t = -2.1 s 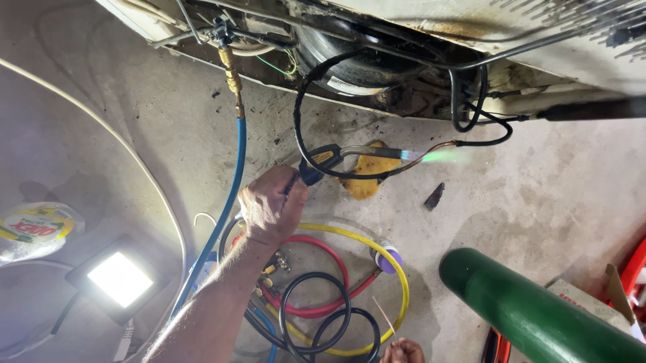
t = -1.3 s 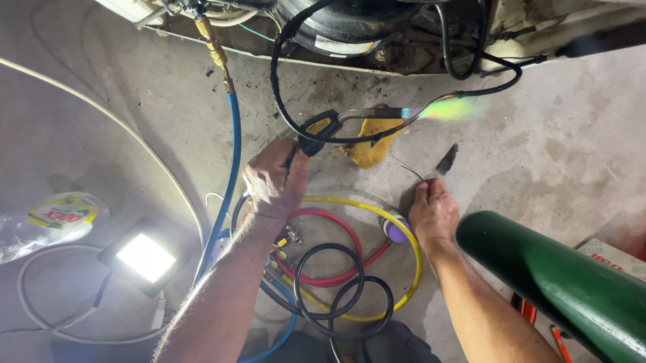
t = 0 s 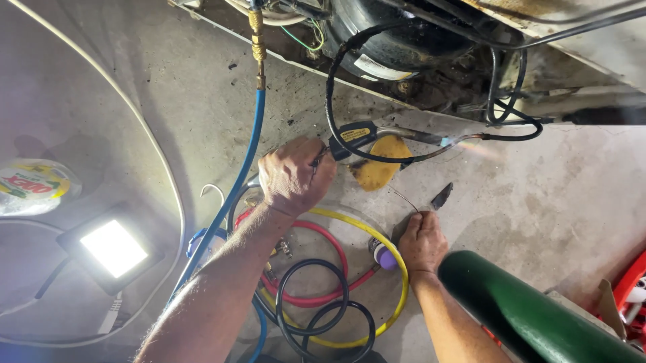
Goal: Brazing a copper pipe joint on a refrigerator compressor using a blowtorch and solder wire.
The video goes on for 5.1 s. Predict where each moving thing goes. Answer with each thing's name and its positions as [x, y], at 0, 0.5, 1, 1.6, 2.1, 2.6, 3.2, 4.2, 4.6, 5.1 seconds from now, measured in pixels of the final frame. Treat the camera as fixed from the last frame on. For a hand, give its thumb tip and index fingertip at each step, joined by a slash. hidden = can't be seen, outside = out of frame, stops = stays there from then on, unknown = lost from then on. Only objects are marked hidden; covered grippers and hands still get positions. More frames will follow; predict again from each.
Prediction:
blowtorch with black head and yellow label: [353, 137] [350, 137] [347, 135] [352, 145] [371, 171] [469, 204] [419, 237] [352, 152] [335, 133] [339, 132]
thin solder wire: [405, 199] [405, 200] [407, 201] [408, 202] [409, 202] [411, 201] [413, 200] [414, 204] [423, 213] [414, 205]
left hand: [330, 155]/[322, 163] [328, 154]/[319, 161] [324, 153]/[317, 162] [331, 161]/[322, 171] [352, 184]/[334, 193] [424, 224]/[405, 241] [400, 260]/[393, 269] [331, 171]/[318, 179] [312, 149]/[297, 161] [316, 150]/[302, 156]
right hand: [419, 216]/[418, 220] [418, 216]/[418, 220] [420, 216]/[418, 219] [419, 217]/[418, 220] [420, 215]/[419, 219] [421, 222]/[424, 223] [422, 228]/[428, 229] [425, 220]/[426, 225] stops

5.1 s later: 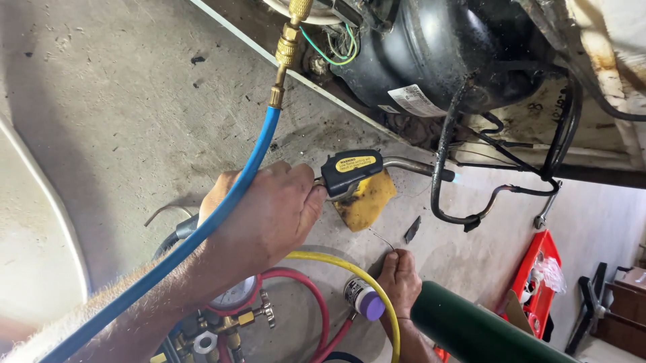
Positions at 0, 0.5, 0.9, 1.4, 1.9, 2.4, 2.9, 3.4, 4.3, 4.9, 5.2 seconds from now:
blowtorch with black head and yellow label: [352, 168] [355, 174] [356, 175] [357, 175] [357, 176] [358, 176] [358, 176] [358, 181] [359, 182] [358, 175] [358, 173]
left hand: [322, 190]/[296, 195] [325, 196]/[298, 200] [327, 197]/[301, 201] [326, 197]/[298, 202] [328, 199]/[302, 204] [329, 199]/[304, 204] [328, 199]/[303, 204] [328, 200]/[306, 204] [330, 203]/[307, 205] [329, 200]/[308, 206] [329, 198]/[307, 204]

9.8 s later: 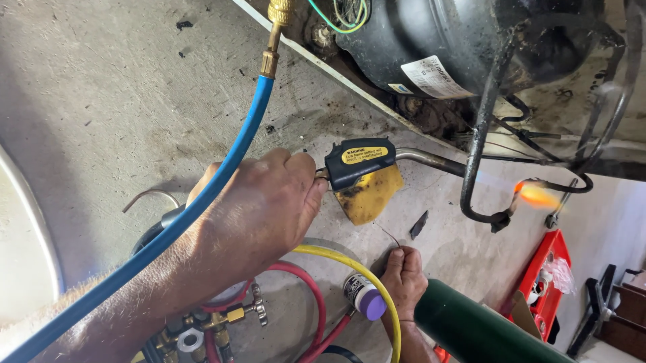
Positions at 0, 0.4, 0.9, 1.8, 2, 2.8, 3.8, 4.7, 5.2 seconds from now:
blowtorch with black head and yellow label: [360, 160] [358, 168] [359, 163] [377, 159] [359, 166] [339, 161] [347, 160] [348, 167] [349, 166]
thin solder wire: [390, 234] [389, 235] [390, 236] [379, 228] [380, 231] stops
left hand: [325, 185]/[296, 190] [324, 190]/[296, 196] [324, 186]/[294, 196] [346, 184]/[312, 190] [337, 190]/[305, 198] [318, 193]/[296, 202] [322, 182]/[291, 196] [325, 190]/[294, 202] [325, 189]/[294, 201]

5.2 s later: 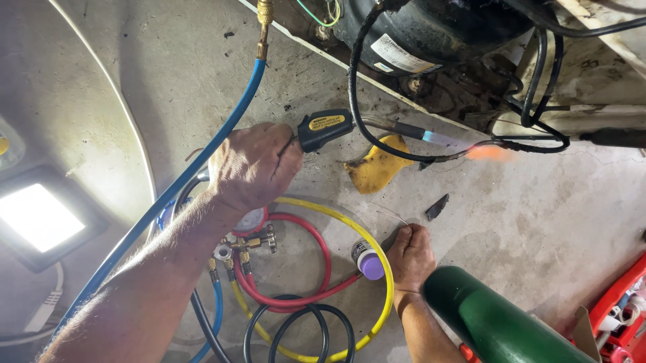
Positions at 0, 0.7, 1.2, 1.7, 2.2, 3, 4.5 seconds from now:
blowtorch with black head and yellow label: [325, 127] [325, 129] [324, 127] [323, 125] [324, 126] [323, 127] [360, 170]
thin solder wire: [391, 212] [392, 212] [391, 212] [392, 212] [393, 213] [399, 210] [367, 303]
left hand: [301, 141]/[285, 153] [300, 143]/[285, 154] [300, 141]/[284, 154] [300, 141]/[285, 154] [303, 140]/[289, 154] [303, 142]/[288, 153] [330, 182]/[311, 186]
right hand: [409, 228]/[409, 229] [409, 227]/[408, 229] [409, 228]/[408, 229] [409, 228]/[408, 229] [409, 227]/[408, 228] [413, 228]/[409, 230] [391, 320]/[386, 310]

